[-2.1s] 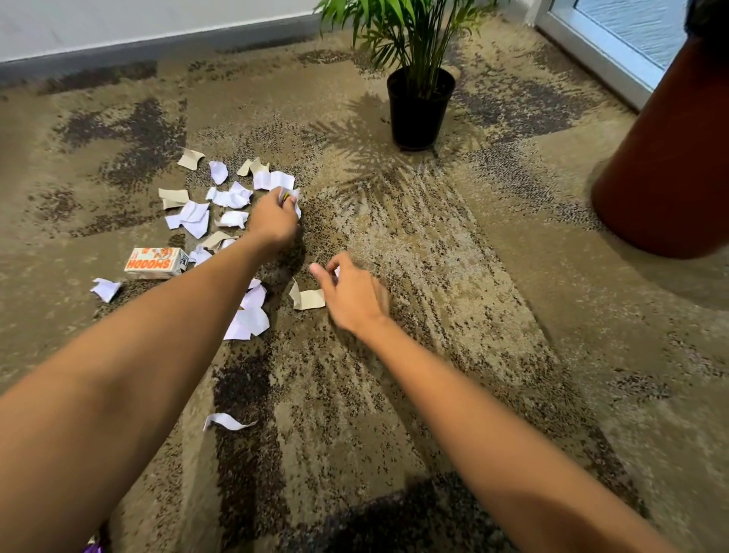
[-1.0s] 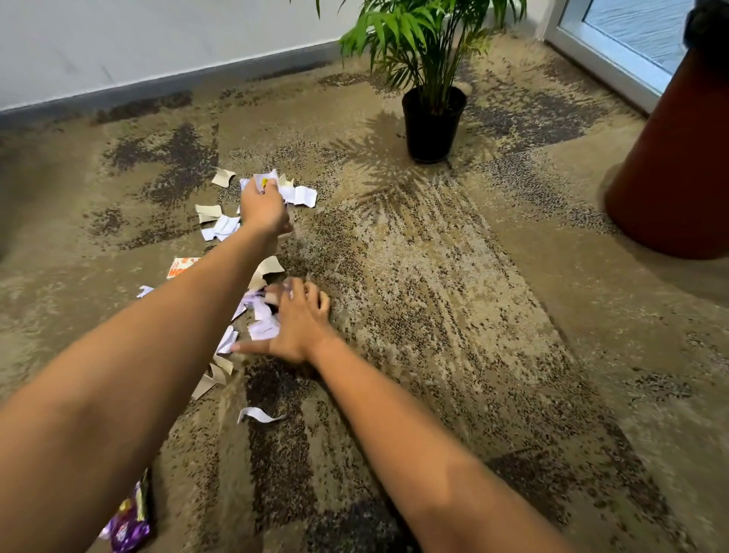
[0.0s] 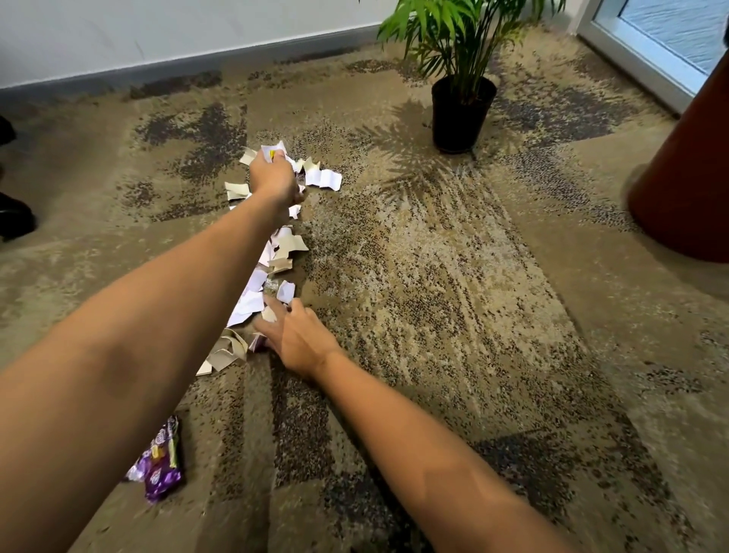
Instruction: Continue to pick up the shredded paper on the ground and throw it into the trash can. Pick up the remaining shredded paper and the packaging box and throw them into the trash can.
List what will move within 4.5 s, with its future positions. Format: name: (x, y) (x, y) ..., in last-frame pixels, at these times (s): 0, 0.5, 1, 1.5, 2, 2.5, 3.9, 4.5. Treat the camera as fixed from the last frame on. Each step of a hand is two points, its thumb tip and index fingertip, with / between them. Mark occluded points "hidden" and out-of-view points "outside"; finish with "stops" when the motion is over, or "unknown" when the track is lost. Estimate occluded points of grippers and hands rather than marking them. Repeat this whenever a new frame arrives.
bunch of paper scraps: (275, 154) (284, 156) (402, 120) (629, 3) outside hidden hidden hidden
bunch of white paper scraps: (264, 328) (304, 328) (483, 236) outside outside hidden hidden hidden
left hand: (276, 159)/(272, 159) (289, 163)/(280, 159) (414, 119)/(419, 128) (623, 13)/(631, 22) outside outside (280, 349)/(205, 346) (231, 350)/(162, 373)
right hand: (277, 326)/(264, 324) (331, 325)/(303, 310) (481, 221)/(471, 216) outside outside outside (346, 290)/(349, 276) (339, 304)/(342, 279)

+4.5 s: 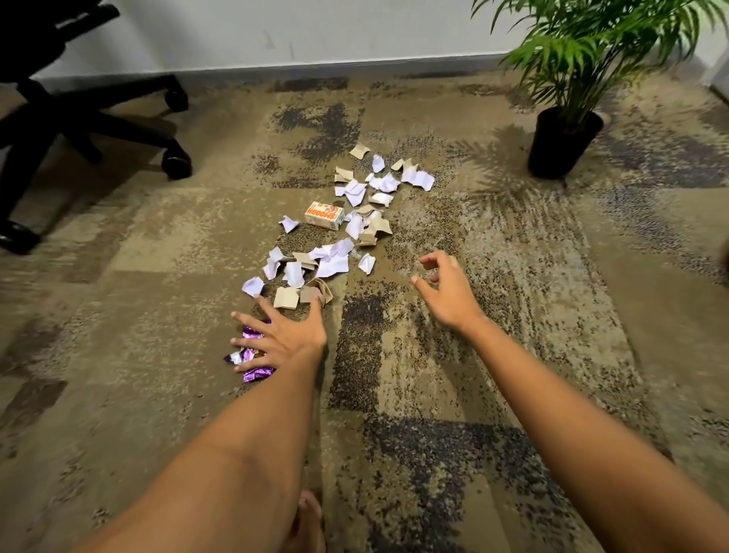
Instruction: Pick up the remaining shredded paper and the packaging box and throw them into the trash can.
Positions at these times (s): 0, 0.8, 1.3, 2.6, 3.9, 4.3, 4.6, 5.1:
purple snack wrapper: (253, 355) (266, 297) (314, 287) (379, 176) (473, 182) (466, 164) (456, 154) (462, 190)
bunch of white and tan paper scraps: (305, 271) (315, 262) (355, 260) (405, 165) (503, 158) (496, 140) (485, 121) (478, 157)
small bunch of paper scraps: hidden hidden hidden (325, 283) hidden hidden hidden (414, 333)
left hand: (318, 293)/(262, 298) (349, 268)/(284, 248) (378, 272)/(348, 249) (405, 169)/(400, 170) (501, 157)/(502, 162) (499, 136)/(501, 142) (490, 119)/(483, 131) (481, 158)/(471, 165)
right hand: (412, 277)/(419, 259) (434, 290)/(450, 258) (437, 290)/(455, 261) (347, 277)/(378, 238) unknown

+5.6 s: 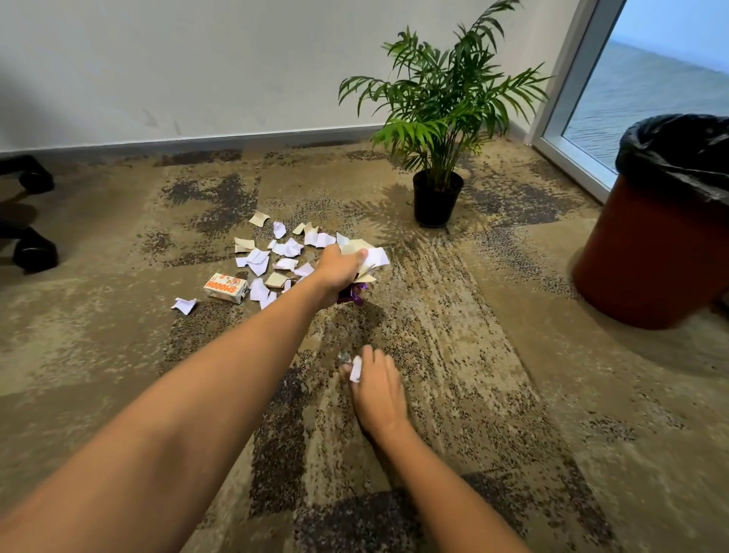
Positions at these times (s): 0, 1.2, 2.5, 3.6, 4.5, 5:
purple snack wrapper: (353, 293) (374, 319) (723, 121) hidden hidden hidden
bunch of white and tan paper scraps: (362, 257) (376, 283) (699, 65) hidden hidden hidden
small bunch of paper scraps: (355, 368) (417, 346) outside hidden hidden hidden
left hand: (363, 252)/(350, 256) (375, 278)/(367, 282) (719, 79)/(709, 86) (409, 166)/(410, 159) (317, 259)/(308, 240) (305, 263)/(289, 233)
right hand: (346, 366)/(361, 350) (430, 323)/(416, 331) outside (468, 135)/(466, 130) (372, 311)/(382, 292) (357, 308)/(346, 267)

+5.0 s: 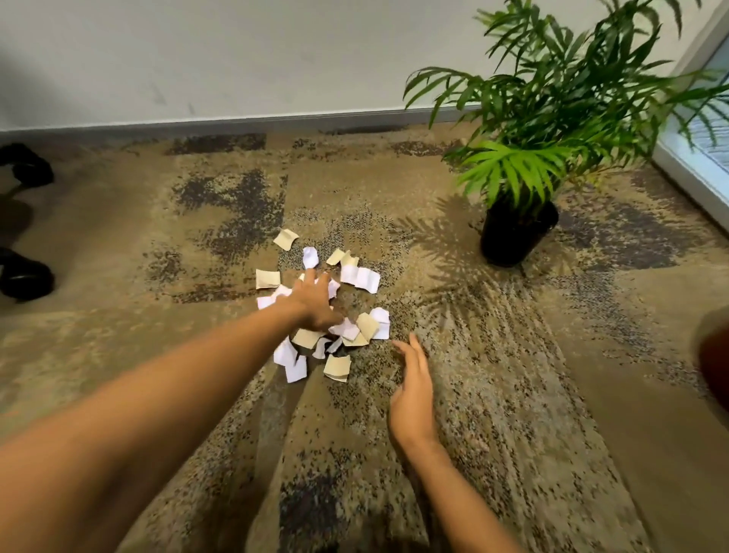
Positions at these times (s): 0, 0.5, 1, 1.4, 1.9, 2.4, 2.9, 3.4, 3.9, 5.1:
orange and white carton: (249, 347) (249, 347) (271, 335) (286, 345) (331, 321) (503, 298) outside hidden hidden hidden
bunch of white and tan paper scraps: (330, 343) (330, 343) (330, 339) (335, 347) (387, 350) (576, 343) outside hidden hidden hidden
left hand: (344, 318)/(325, 271) (259, 322)/(208, 304) (293, 330)/(257, 313) (311, 352)/(271, 334) (359, 318)/(315, 312) (536, 309)/(479, 286) outside outside (590, 253)/(590, 227) (271, 329)/(240, 315)
right hand: (410, 390)/(398, 335) (372, 294)/(365, 267) (312, 317)/(330, 298) (313, 373)/(336, 325) (391, 364)/(393, 346) (572, 324)/(557, 318) outside outside outside (286, 335)/(338, 287)

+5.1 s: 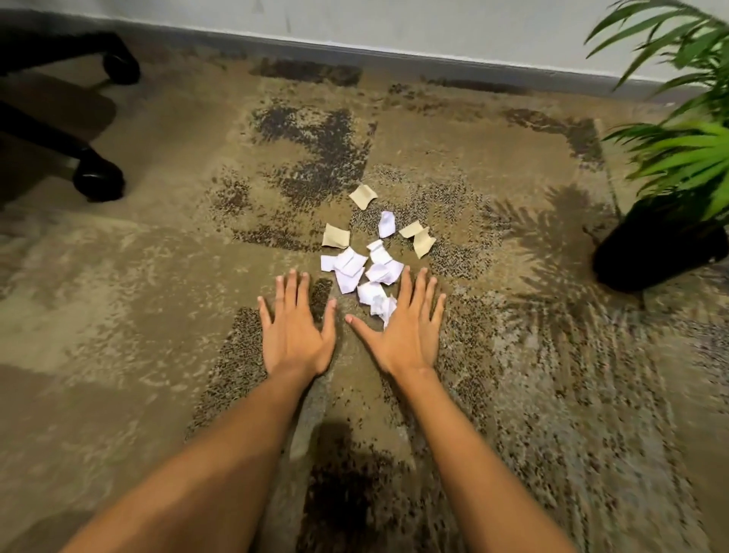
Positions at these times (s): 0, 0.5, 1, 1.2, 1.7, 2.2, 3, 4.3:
bunch of white and tan paper scraps: (370, 262) (362, 245) (366, 247) (362, 248) (354, 270) (397, 317) (367, 311) (417, 308)
left hand: (331, 297)/(300, 271) (330, 296)/(302, 272) (330, 296)/(300, 271) (329, 296)/(301, 271) (331, 296)/(303, 271) (331, 298)/(303, 274) (339, 322)/(356, 299) (332, 306)/(334, 287)
right hand: (347, 308)/(413, 267) (341, 264)/(394, 217) (370, 210)/(393, 185) (339, 218)/(350, 192) (315, 267)/(320, 235) (376, 304)/(365, 291) (340, 350)/(346, 273) (411, 289)/(412, 289)

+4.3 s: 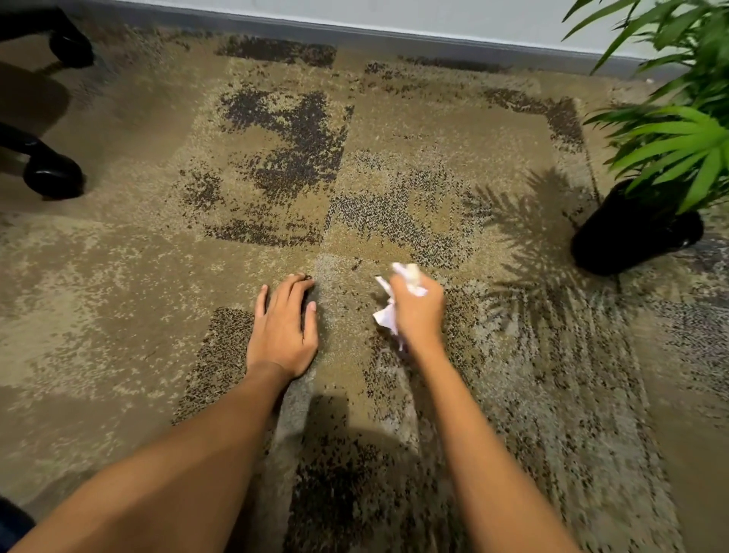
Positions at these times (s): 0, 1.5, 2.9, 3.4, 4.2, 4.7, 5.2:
bunch of white and tan paper scraps: (398, 299) (681, 466) outside hidden hidden hidden hidden
single white paper scrap: hidden hidden (655, 526) (655, 526) (652, 529) outside hidden
left hand: (310, 302)/(312, 282) (688, 415)/(704, 417) (656, 537)/(595, 370) (659, 545)/(595, 372) (633, 521)/(584, 369) (648, 533)/(591, 371) (654, 537)/(589, 370)
right hand: (390, 280)/(391, 280) (700, 412)/(671, 394) outside outside (628, 527)/(632, 499) outside unknown

